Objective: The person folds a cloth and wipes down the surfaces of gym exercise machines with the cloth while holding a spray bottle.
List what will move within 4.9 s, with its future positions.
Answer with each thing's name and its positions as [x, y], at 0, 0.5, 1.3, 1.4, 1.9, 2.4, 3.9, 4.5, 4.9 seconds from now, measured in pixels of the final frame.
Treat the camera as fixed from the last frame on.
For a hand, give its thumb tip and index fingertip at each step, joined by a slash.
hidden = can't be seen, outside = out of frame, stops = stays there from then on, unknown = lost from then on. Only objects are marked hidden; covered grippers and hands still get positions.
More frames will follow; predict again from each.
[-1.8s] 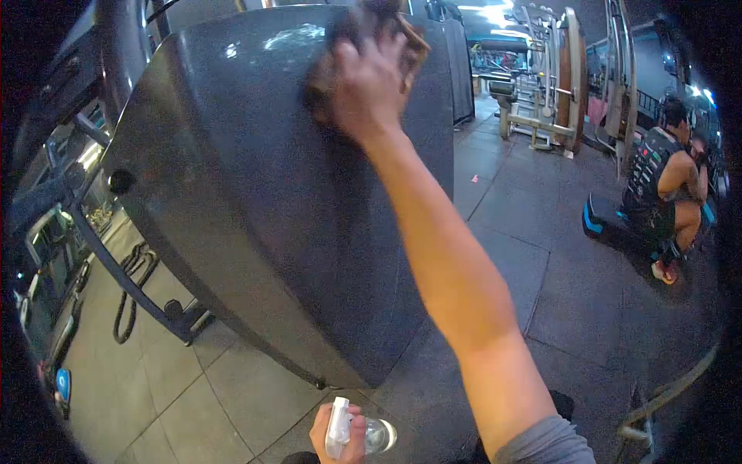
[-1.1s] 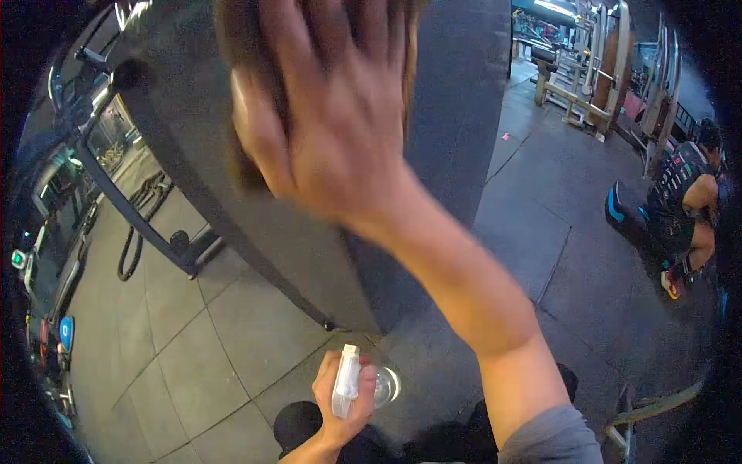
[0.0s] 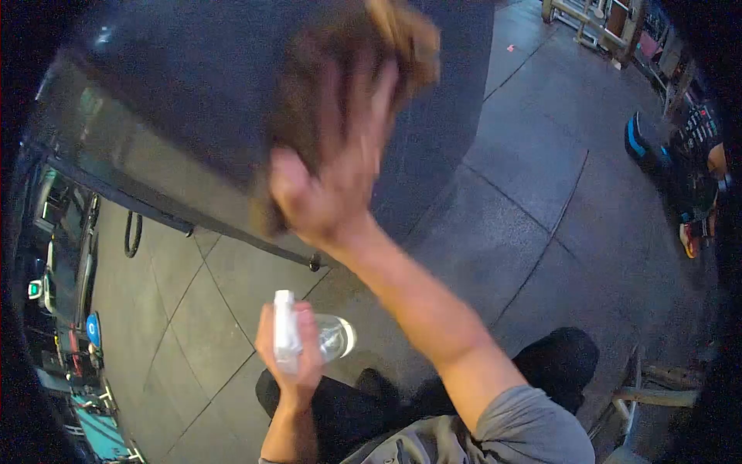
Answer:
brown cloth: [339, 99] [349, 65] [395, 197] [395, 204] [407, 201] [394, 211] [409, 189] [401, 230] outside
clear spray bottle with white trigger: [307, 336] [346, 344] [336, 346] [335, 346] [338, 342] [335, 345] [329, 376] [329, 378] [319, 370]
left hand: [303, 311]/[303, 309] [357, 320]/[349, 316] [336, 307]/[330, 313] [332, 313]/[326, 319] [336, 309]/[332, 313] [327, 313]/[324, 318] [324, 353]/[321, 353] [326, 356]/[320, 354] [324, 349]/[321, 348]
right hand: [272, 152]/[322, 64] [299, 23]/outside [348, 239]/[373, 186] [353, 245]/[375, 198] [360, 241]/[391, 192] [345, 250]/[397, 193] [378, 208]/[413, 179] [374, 250]/[403, 218] [148, 104]/[136, 5]

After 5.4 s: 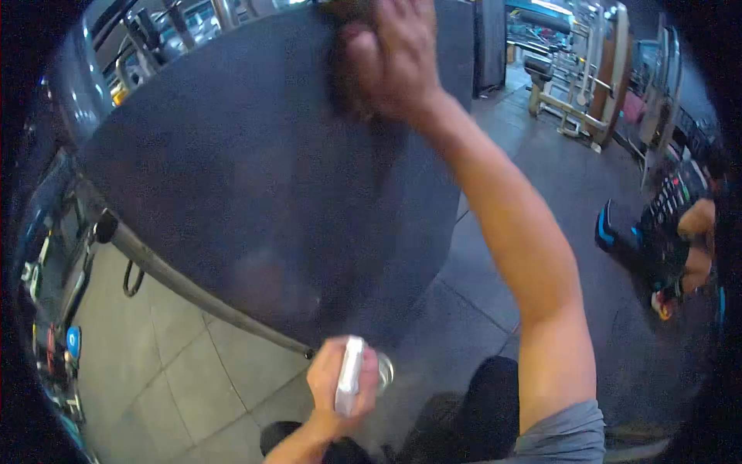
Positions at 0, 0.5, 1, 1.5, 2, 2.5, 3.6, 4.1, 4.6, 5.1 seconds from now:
brown cloth: [365, 52] [412, 20] [419, 16] [433, 30] [414, 28] [402, 197] [452, 141] [398, 171] [412, 47] [365, 89]
clear spray bottle with white trigger: [359, 374] [423, 204] [437, 160] [453, 186] [428, 244] [386, 374] [406, 351] [401, 356] [389, 369] [403, 369]
left hand: [369, 358]/[366, 356] [444, 177]/[431, 179] [452, 137]/[441, 140] [453, 143]/[440, 133] [431, 212]/[420, 221] [390, 347]/[380, 357] [414, 330]/[404, 338] [412, 342]/[404, 343] [403, 362]/[396, 361] [413, 367]/[409, 364]
right hand: [350, 17]/outside outside/[413, 1] [400, 8]/outside outside [389, 7]/outside [382, 227]/[396, 191] [419, 152]/[458, 109] [349, 236]/[364, 165] [376, 28]/outside [348, 65]/[377, 8]

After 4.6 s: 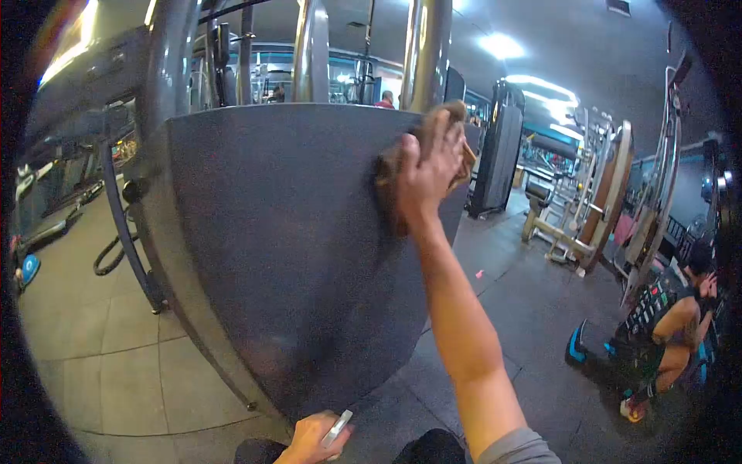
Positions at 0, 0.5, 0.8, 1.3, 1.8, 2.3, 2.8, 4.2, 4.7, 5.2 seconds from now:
brown cloth: [427, 160] [385, 183] [174, 155] [165, 173] [333, 184] [477, 136] [390, 155] [393, 169] [470, 145] [267, 173]
clear spray bottle with white trigger: [336, 432] [350, 435] [358, 434] [358, 422] [366, 421] [378, 414] [371, 434] [378, 428] [381, 431] [374, 448]
left hand: [351, 428]/[345, 426] [360, 434]/[356, 432] [369, 435]/[361, 431] [369, 417]/[362, 414] [369, 426]/[371, 414] [386, 416]/[383, 411] [379, 437]/[381, 426] [393, 428]/[384, 425] [395, 433]/[388, 426] [388, 449]/[381, 442]
right hand: [406, 138]/[448, 113] [379, 162]/[411, 123] [141, 133]/[156, 108] [178, 180]/[183, 161] [371, 139]/[370, 124] [474, 124]/[475, 120] [395, 120]/[405, 93] [374, 165]/[423, 104] [472, 120]/[476, 112] [212, 119]/[224, 98]

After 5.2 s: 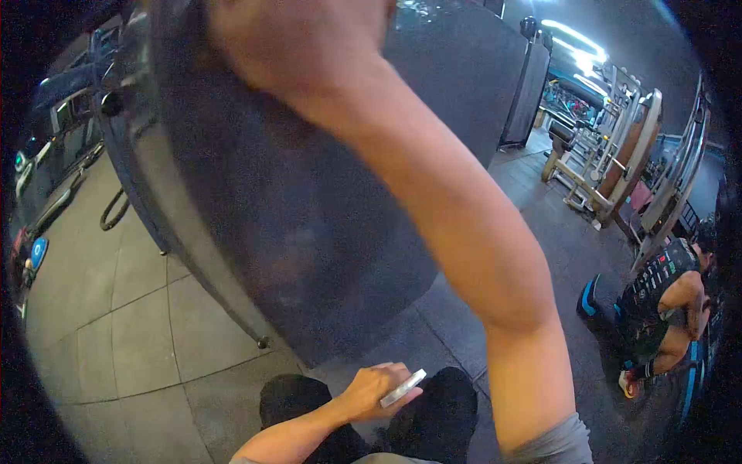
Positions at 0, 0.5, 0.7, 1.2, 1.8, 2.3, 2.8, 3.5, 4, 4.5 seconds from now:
brown cloth: [296, 29] [178, 33] [283, 19] [521, 69] [478, 34] outside [417, 168] [422, 97] [418, 97] [379, 289]
clear spray bottle with white trigger: [400, 391] [390, 379] [395, 372] [402, 357] [393, 382] [382, 404] [382, 433] [358, 340] [334, 351] [329, 398]
left hand: [416, 393]/[408, 385] [406, 381]/[397, 374] [413, 373]/[403, 367] [399, 360]/[406, 348] [411, 385]/[406, 378] [403, 406]/[393, 396] [398, 438]/[389, 426] [370, 330]/[358, 331] [349, 336]/[337, 335] [340, 385]/[331, 384]
right hand: outside [97, 78]/[102, 33] outside [535, 34]/[518, 30] [452, 48]/[469, 18] outside [378, 187]/[432, 141] [402, 82]/[455, 28] [400, 69]/[456, 29] [348, 300]/[391, 279]

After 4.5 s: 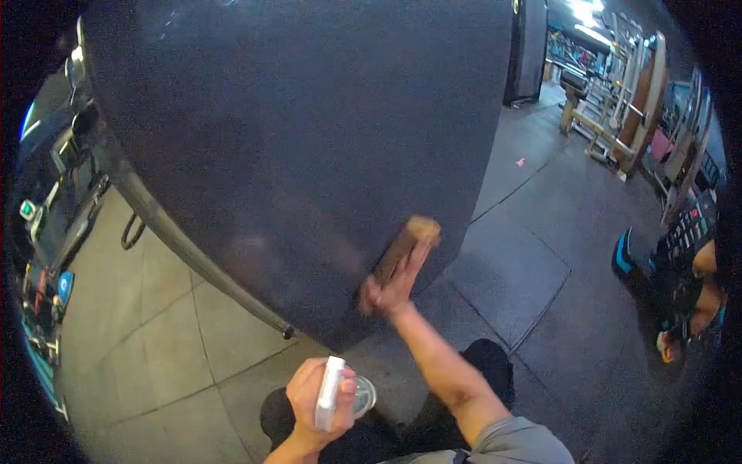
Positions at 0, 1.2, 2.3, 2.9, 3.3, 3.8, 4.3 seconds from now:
brown cloth: [397, 261] [367, 309] [349, 334] [444, 231] [468, 291] [420, 335] [486, 252]
clear spray bottle with white trigger: [343, 394] [401, 418] [405, 439] [412, 412] [409, 370] [410, 376] [397, 399]
left hand: [354, 379]/[346, 377] [432, 414]/[418, 402] [430, 450]/[427, 426] [438, 419]/[426, 406] [414, 349]/[412, 347] [432, 352]/[431, 352] [434, 402]/[433, 384]
right hand: [364, 277]/[408, 248] [348, 338]/[353, 313] [368, 317]/[377, 324] [477, 216]/[470, 207] [505, 284]/[481, 269] [442, 363]/[431, 317] [490, 265]/[481, 253]

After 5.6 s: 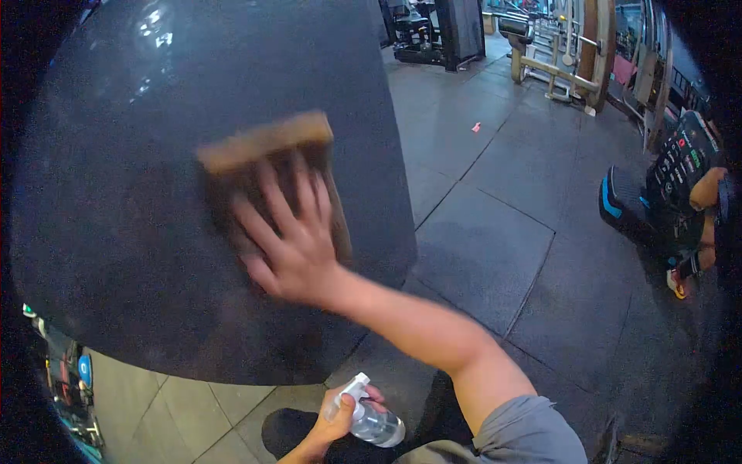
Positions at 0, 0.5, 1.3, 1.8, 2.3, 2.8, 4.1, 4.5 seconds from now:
brown cloth: [276, 191] [313, 227] [349, 260] [290, 152] [392, 274] [366, 136] [214, 43] [75, 272]
clear spray bottle with white trigger: [368, 415] [356, 409] [339, 398] [356, 410] [363, 408] [363, 415] [350, 448] outside

